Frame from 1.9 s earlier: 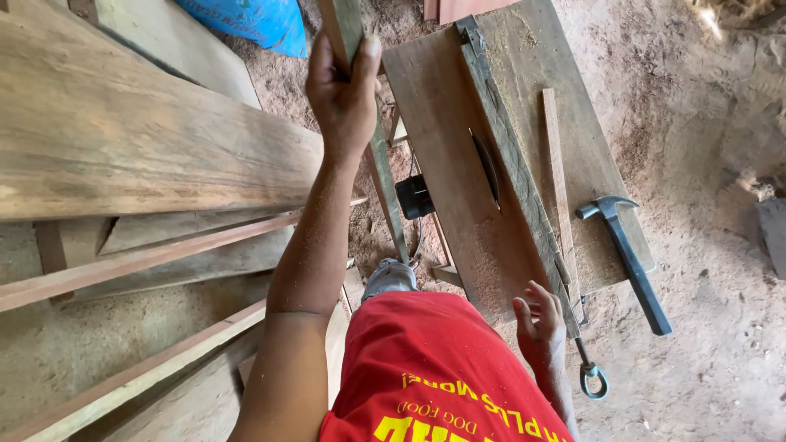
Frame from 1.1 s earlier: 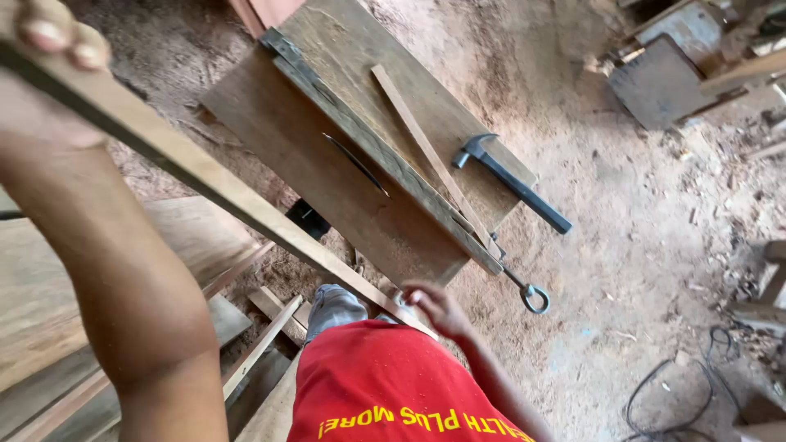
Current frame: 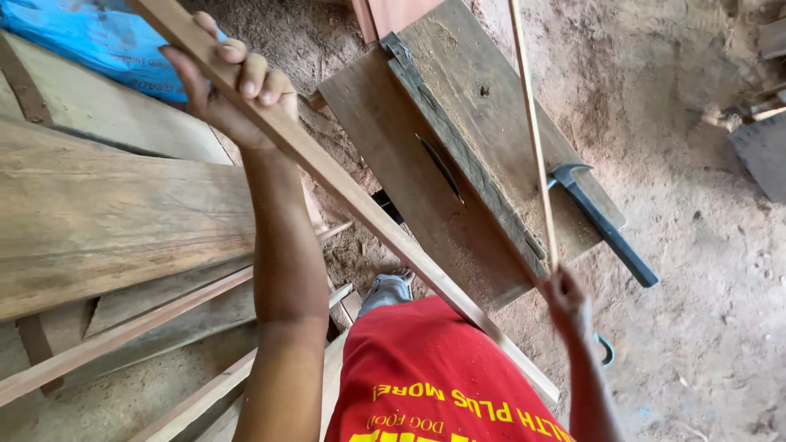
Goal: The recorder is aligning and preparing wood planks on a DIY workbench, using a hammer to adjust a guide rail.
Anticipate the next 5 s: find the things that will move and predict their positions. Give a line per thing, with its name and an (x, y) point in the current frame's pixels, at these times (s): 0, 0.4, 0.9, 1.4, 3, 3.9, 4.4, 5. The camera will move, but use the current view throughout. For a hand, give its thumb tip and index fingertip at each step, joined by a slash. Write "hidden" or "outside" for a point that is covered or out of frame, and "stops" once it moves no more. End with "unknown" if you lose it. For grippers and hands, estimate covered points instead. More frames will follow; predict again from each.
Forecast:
long wooden strip: (350, 196) (340, 161) (322, 179) (331, 216) hidden (102, 298) (104, 306) (162, 356)
short thin wooden strip: (534, 135) (414, 184) (366, 209) (356, 230) (501, 157) (508, 154) stops
left hand: (165, 55)/(206, 22) (211, 38)/(245, 20) (151, 82)/(175, 41) (132, 114)/(136, 86) unknown
right hand: (546, 280)/(550, 265) (478, 327)/(473, 301) (488, 326)/(501, 299) (504, 325)/(516, 309) (549, 250)/(558, 243) (563, 260)/(555, 262) (564, 279)/(567, 278) (555, 286)/(558, 279)

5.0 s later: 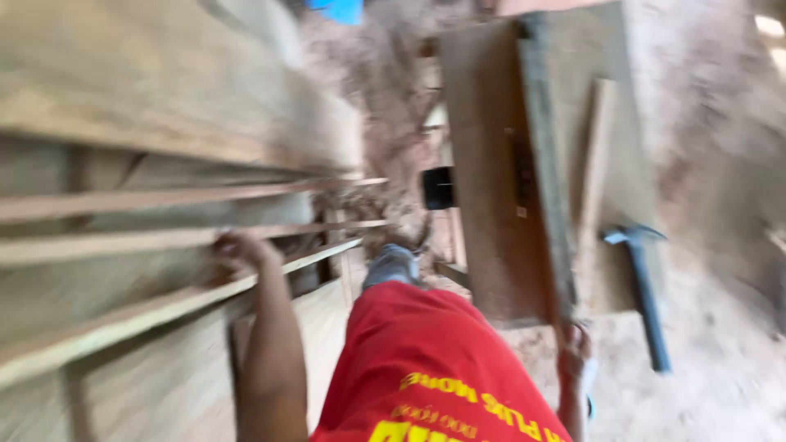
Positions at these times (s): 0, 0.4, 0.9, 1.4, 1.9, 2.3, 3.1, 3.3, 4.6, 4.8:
long wooden strip: (190, 239) (353, 216) stops
short thin wooden strip: (593, 190) (593, 190) (593, 190) (593, 190) (593, 190) (593, 190) (593, 190) (593, 190) (534, 177) (531, 171)
wooden guide rail with screw clamp: (549, 178) (549, 178) (549, 178) (549, 178) (549, 178) (536, 160) (536, 164) (537, 164) (545, 185) (545, 185)
left hand: (222, 230)/(222, 235) (276, 224)/(259, 232) (358, 231)/(344, 219) (383, 167)/(382, 165) (503, 213)/(505, 211) (539, 314)/(573, 284) (530, 300)/(555, 285) (528, 301)/(552, 285) (512, 129)/(531, 116) (506, 134)/(518, 129)
right hand: (573, 331)/(578, 325) (575, 347)/(583, 345) (594, 299)/(607, 298) (592, 388)/(612, 404) (536, 412)/(561, 400) (530, 387)/(551, 387) (543, 376)/(546, 391) (544, 382)/(556, 397) (542, 294)/(542, 292) (540, 282)/(543, 282)

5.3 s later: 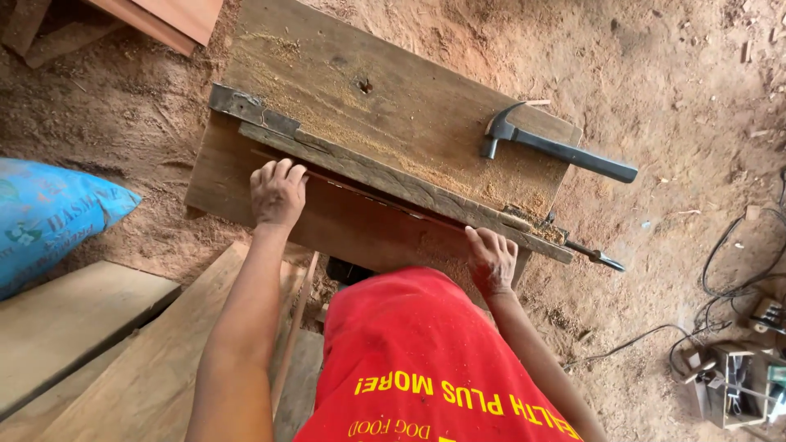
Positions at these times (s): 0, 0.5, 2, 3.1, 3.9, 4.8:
short thin wooden strip: (383, 200) (399, 204) hidden hidden hidden hidden
wooden guide rail with screw clamp: (391, 179) (396, 180) (377, 179) (400, 195) (399, 197) (415, 198)
left hand: (305, 175)/(302, 167) (311, 183)/(305, 160) (307, 181)/(297, 132) (313, 176)/(313, 144) (316, 185)/(316, 151) (329, 189)/(319, 141)
right hand: (477, 240)/(469, 229) (490, 244)/(513, 198) (615, 249)/(595, 255) (621, 272)/(589, 255) (625, 271)/(592, 255) (487, 244)/(501, 207)

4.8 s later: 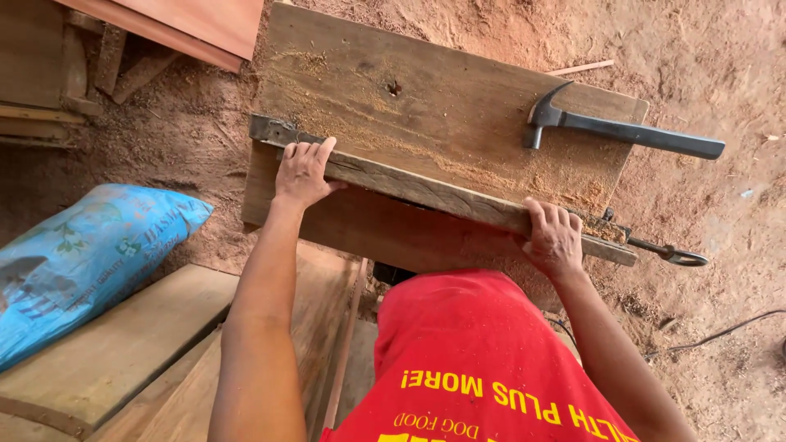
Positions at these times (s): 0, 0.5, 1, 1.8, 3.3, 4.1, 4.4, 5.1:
wooden guide rail with screw clamp: (432, 194) (435, 192) (433, 191) (433, 187) (433, 185) (424, 183) (421, 181) (407, 181)
right hand: (514, 239)/(529, 199) (526, 233)/(529, 199) (522, 234)/(529, 199) (520, 224)/(525, 194) (531, 225)/(562, 183) (503, 241)/(539, 236) (501, 245)/(525, 242) (576, 246)/(568, 239)

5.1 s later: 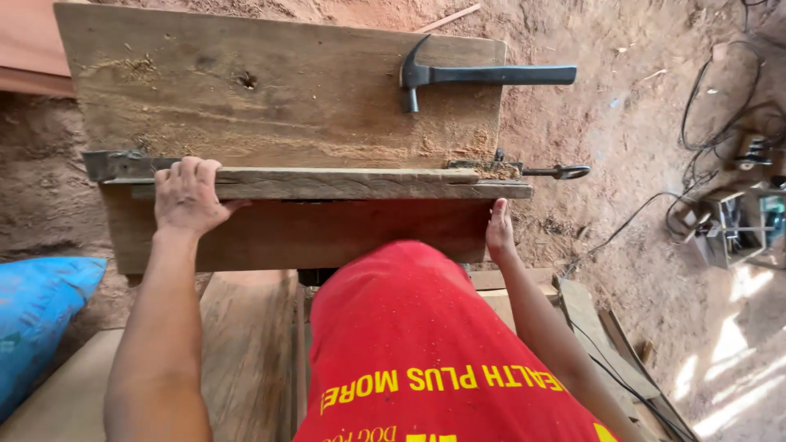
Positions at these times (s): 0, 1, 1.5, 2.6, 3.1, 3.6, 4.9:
wooden guide rail with screw clamp: (322, 183) (329, 189) (337, 189) (331, 192) (340, 193) (342, 196) (312, 170)
left hand: (248, 206)/(214, 166) (256, 202)/(223, 174) (264, 210)/(224, 174) (251, 206)/(218, 173) (252, 209)/(220, 167) (257, 208)/(214, 172) (406, 136)/(402, 136)
right hand: (504, 201)/(498, 195) (476, 209)/(481, 164) (478, 208)/(484, 163) (402, 220)/(417, 178) (424, 220)/(410, 173) (426, 220)/(415, 179) (444, 191)/(459, 157)

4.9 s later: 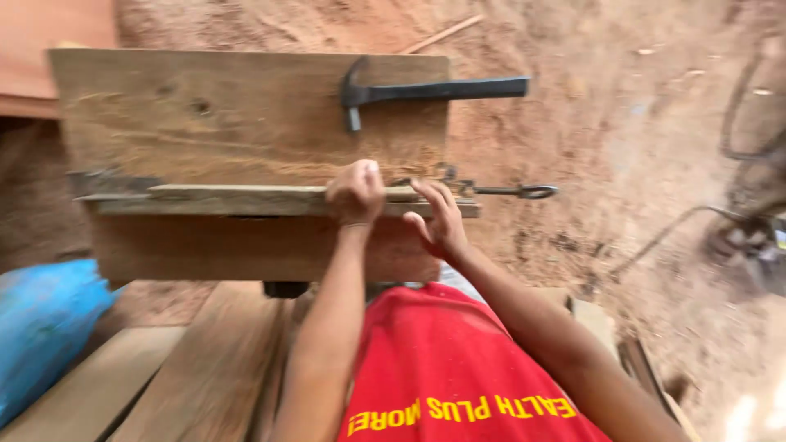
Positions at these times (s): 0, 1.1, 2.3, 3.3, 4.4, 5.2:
wooden guide rail with screw clamp: (282, 200) (264, 203) (281, 203) (289, 200) (272, 207) (277, 217)
left hand: (374, 164)/(372, 164) (369, 168)/(364, 175) (377, 171)/(373, 181) (373, 174)/(371, 185) (380, 183)/(373, 191) (379, 192)/(375, 199)
right hand: (409, 218)/(422, 183) (533, 182)/(531, 200) (515, 223)/(541, 190) (521, 206)/(541, 185) (524, 202)/(530, 194) (461, 135)/(471, 100)

